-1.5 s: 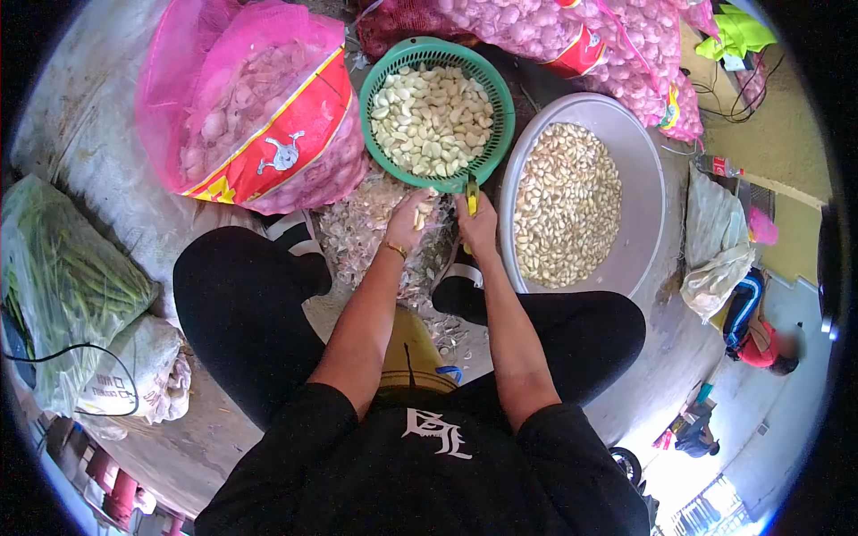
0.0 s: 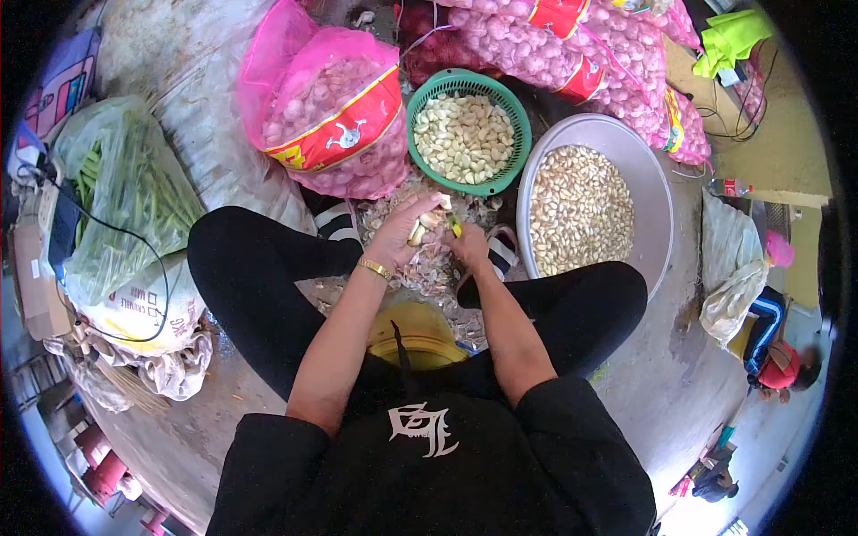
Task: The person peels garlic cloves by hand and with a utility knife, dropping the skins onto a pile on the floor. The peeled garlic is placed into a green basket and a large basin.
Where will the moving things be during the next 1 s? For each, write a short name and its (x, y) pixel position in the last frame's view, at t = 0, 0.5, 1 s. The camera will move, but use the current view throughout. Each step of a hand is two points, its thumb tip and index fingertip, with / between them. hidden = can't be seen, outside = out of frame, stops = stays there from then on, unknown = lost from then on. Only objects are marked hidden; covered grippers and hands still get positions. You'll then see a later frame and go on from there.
handful of garlic cloves: (426, 222) (410, 239) (418, 235)
left hand: (436, 196)/(441, 201) (421, 206)/(428, 213) (427, 202)/(433, 208)

